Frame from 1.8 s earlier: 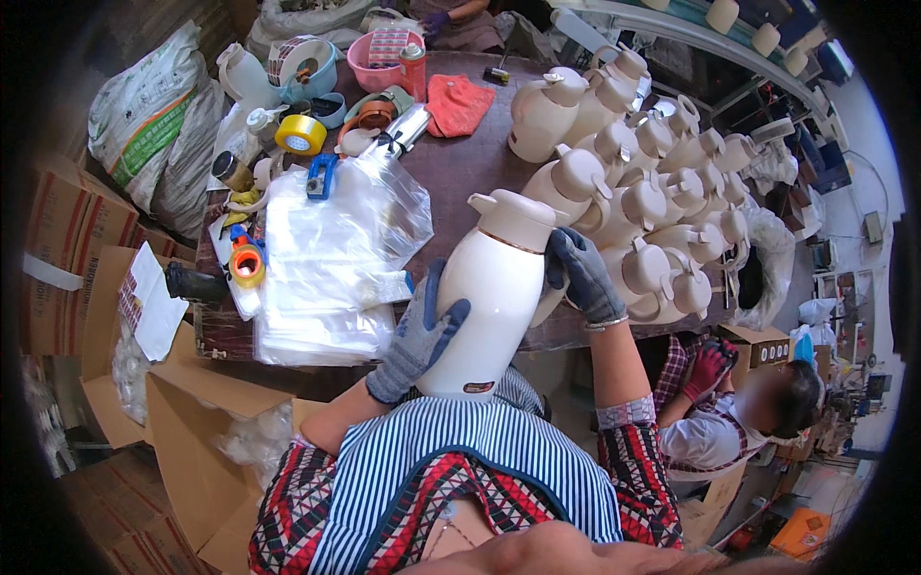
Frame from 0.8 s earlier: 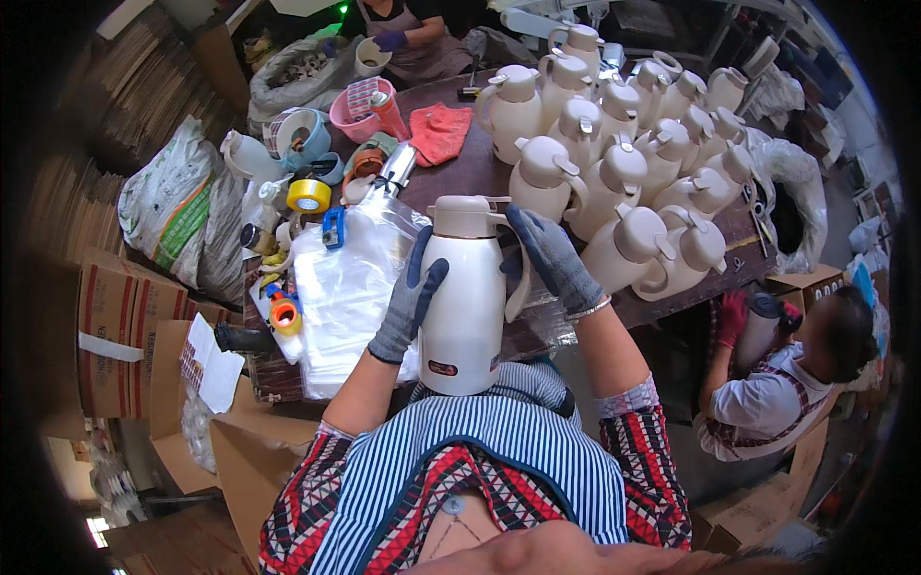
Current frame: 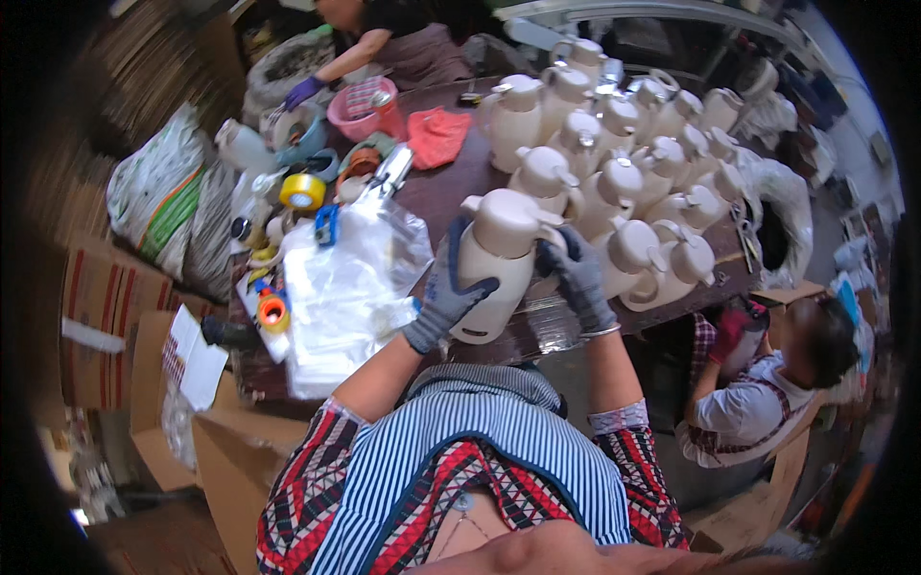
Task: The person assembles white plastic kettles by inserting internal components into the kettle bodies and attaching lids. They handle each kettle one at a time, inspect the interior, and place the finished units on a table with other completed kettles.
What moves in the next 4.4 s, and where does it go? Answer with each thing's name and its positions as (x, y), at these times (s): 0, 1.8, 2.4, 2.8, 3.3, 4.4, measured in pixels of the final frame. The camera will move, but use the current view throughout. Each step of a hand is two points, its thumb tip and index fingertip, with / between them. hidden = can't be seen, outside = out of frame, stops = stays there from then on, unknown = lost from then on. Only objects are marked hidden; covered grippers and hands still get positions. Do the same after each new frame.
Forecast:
white plastic kettle: (497, 267) (609, 215) (594, 252) stops
left hand: (497, 284)/(457, 222) (557, 276)/(559, 272) (523, 297)/(528, 292) (453, 223)/(443, 218) (475, 135)/(467, 128) (457, 158)/(449, 146)
right hand: (544, 243)/(543, 233) (643, 320)/(658, 318) (641, 320)/(644, 313) (623, 323)/(622, 320) (618, 329)/(616, 326) (557, 379)/(560, 370)

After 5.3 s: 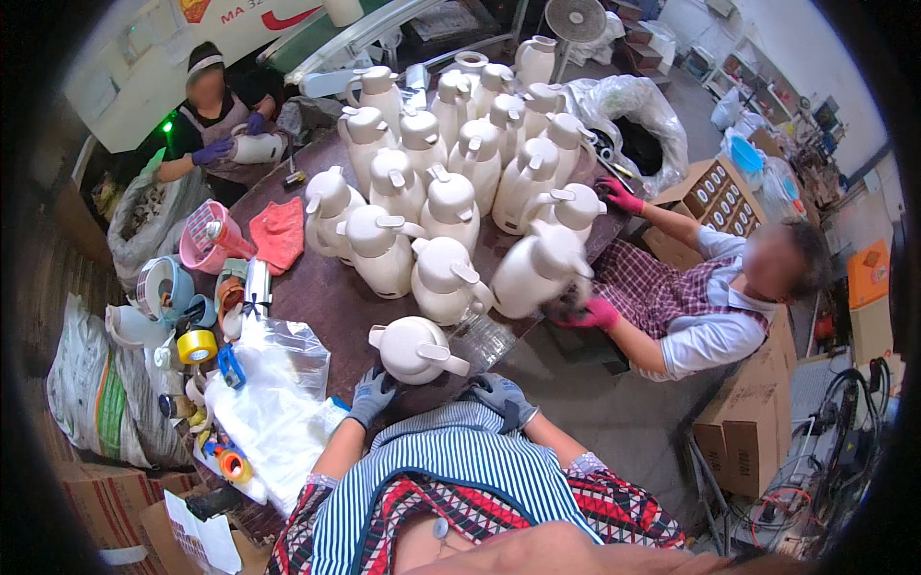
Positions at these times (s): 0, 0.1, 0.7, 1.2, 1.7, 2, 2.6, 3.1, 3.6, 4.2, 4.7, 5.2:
white plastic kettle: (332, 213) (332, 213) (332, 213) (332, 213) (332, 213) (332, 213) (332, 213) (338, 207) (290, 259) (305, 347) (316, 392) (317, 416)
white plastic kettle: (413, 349) (413, 349) (409, 355) (406, 357) (405, 361) (407, 355) (431, 346) (434, 337) stops
left hand: (396, 391)/(387, 371) (396, 393)/(388, 373) (398, 391)/(389, 375) (397, 386)/(382, 367) (396, 385)/(386, 370) (409, 379)/(399, 366) (411, 369)/(404, 360) (323, 241)/(305, 232) (236, 275)/(239, 272) (225, 338)/(233, 341) (230, 378)/(239, 360) (247, 388)/(248, 363)
right hand: (472, 391)/(473, 378) (469, 391)/(473, 370) (452, 388)/(455, 353) (448, 389)/(449, 365) (455, 393)/(449, 372) (460, 381)/(453, 361) (483, 381)/(473, 360) (487, 381)/(478, 362) (488, 379)/(478, 359) (488, 372)/(482, 348) (488, 361)/(486, 345) (492, 386)/(485, 381)

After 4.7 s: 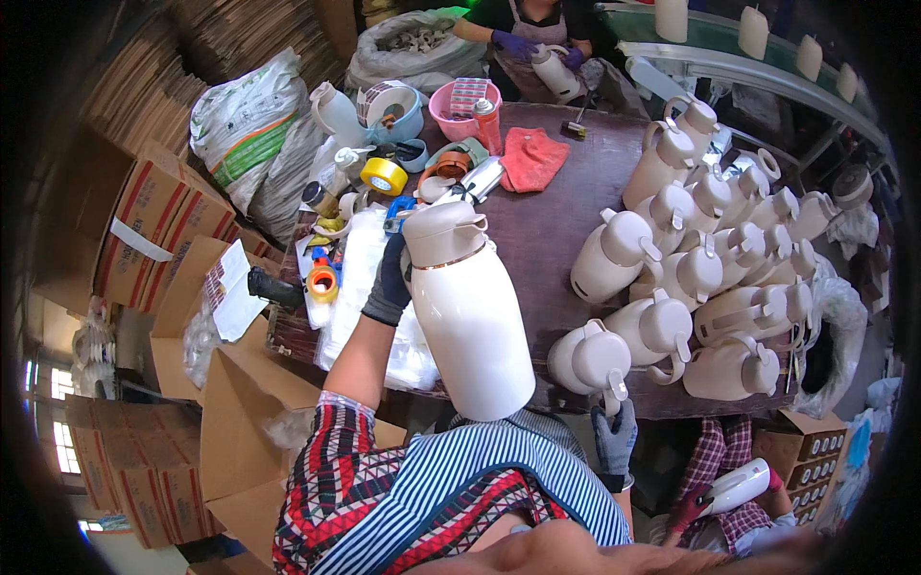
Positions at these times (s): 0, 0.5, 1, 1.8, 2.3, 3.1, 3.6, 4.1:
white plastic kettle: (468, 312) (446, 330) (438, 325) (430, 338) (433, 334) (456, 339) (455, 341) (448, 323)
left hand: (402, 230)/(423, 223) (410, 251)/(429, 233) (400, 249)/(414, 222) (363, 292)/(383, 269) (373, 334)/(384, 336) (384, 310)/(409, 306) (391, 287)/(414, 276) (374, 280)/(388, 268)
right hand: (598, 413)/(609, 401) (586, 436)/(584, 427) (536, 376)/(528, 349) (530, 358)/(525, 339) (504, 313)/(490, 321) (484, 349)/(478, 333) (470, 362)/(463, 345) (503, 332)/(495, 338)

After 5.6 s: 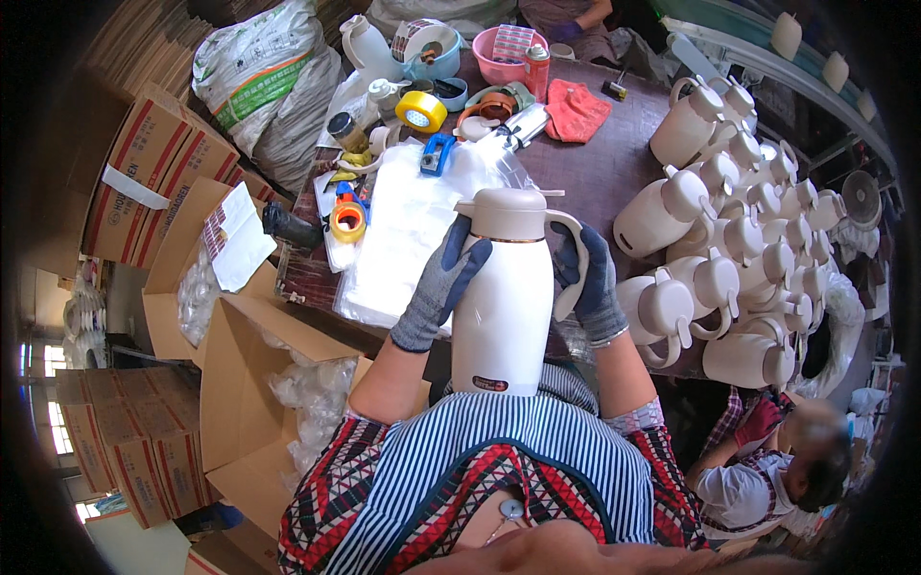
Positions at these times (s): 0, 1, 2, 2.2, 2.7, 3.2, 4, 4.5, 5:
white plastic kettle: (504, 295) (552, 276) (725, 215) (824, 342) (755, 342) (760, 314) (727, 326) stops
white plastic kettle: (652, 308) (652, 308) (652, 308) (652, 308) (651, 310) (646, 273) (636, 270) (644, 261) (644, 261)
left hand: (489, 243)/(470, 209) (522, 253)/(509, 200) (547, 205)/(548, 193) (549, 249)/(556, 251) (615, 299)/(622, 311) (594, 292)/(600, 274) (573, 276)/(578, 275) (594, 158)/(588, 137) (756, 212)/(768, 171)
right hand: (586, 229)/(555, 227) (602, 266)/(607, 238) (736, 302)/(727, 274) (845, 401)/(841, 398) (708, 400)/(713, 388) (715, 370)/(715, 361) (702, 381)/(726, 373) (703, 398)/(695, 387) (677, 416)/(670, 408)

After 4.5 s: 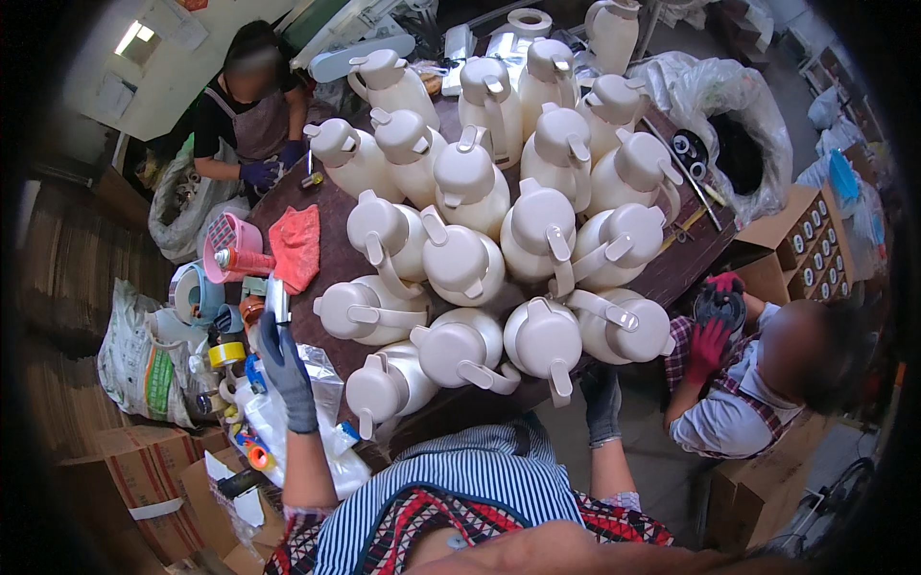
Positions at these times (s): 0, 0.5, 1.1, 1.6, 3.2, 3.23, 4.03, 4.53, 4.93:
white plastic kettle: (469, 190) (469, 186) (178, 341) (250, 455) (327, 461) (327, 461) (330, 458) (328, 468) (317, 482)
left hand: (295, 336)/(281, 320) (476, 183)/(451, 118) (117, 374)/(70, 276) (190, 446)/(170, 397) (263, 431)/(261, 418) (265, 429)/(263, 416) (268, 426)/(270, 408) (271, 448)/(271, 433) (281, 538)/(252, 496)
right hand: (611, 365)/(601, 355) (602, 394)/(593, 387) (522, 402)/(515, 397) (354, 475)/(340, 453) (359, 469)/(352, 458) (360, 469)/(352, 459) (367, 481)/(362, 466) (364, 501)/(355, 489) (358, 451)/(348, 438)

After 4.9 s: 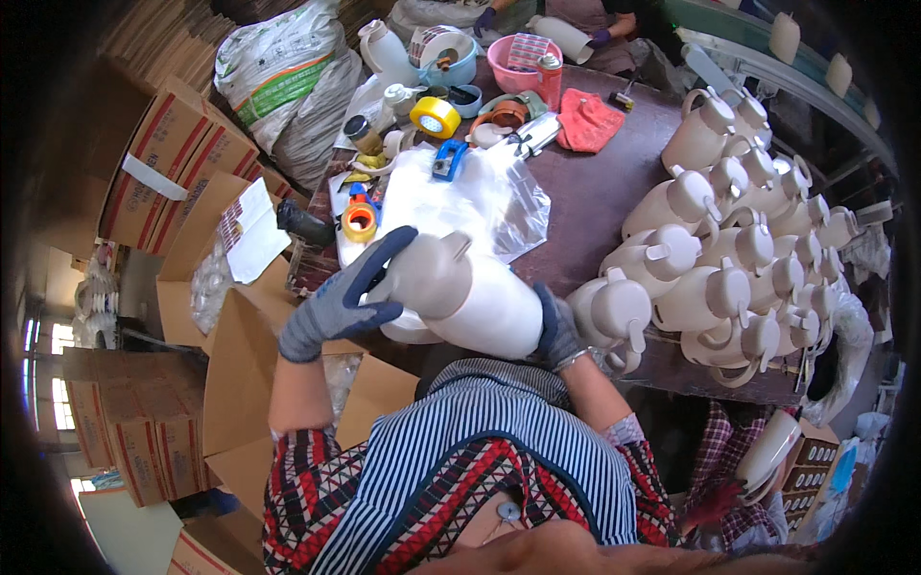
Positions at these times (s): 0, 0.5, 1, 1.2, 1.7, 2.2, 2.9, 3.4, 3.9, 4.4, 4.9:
white plastic kettle: (468, 298) (448, 294) (452, 285) (451, 287) (426, 260) (389, 275) (388, 268) (370, 282) (400, 272) (375, 276) (409, 266)
left hand: (404, 316)/(401, 235) (408, 352)/(396, 328) (438, 369)/(398, 343) (444, 389)/(386, 347) (336, 357)/(340, 292) (307, 157)/(350, 166) (343, 127)/(386, 157) (313, 150)/(389, 140) (344, 136)/(399, 138) (355, 168)/(400, 173) (378, 126)/(413, 152)
right hand: (515, 309)/(520, 289) (506, 209)/(504, 209) (514, 188)/(509, 183) (524, 185)/(515, 182) (546, 176)/(526, 177) unknown

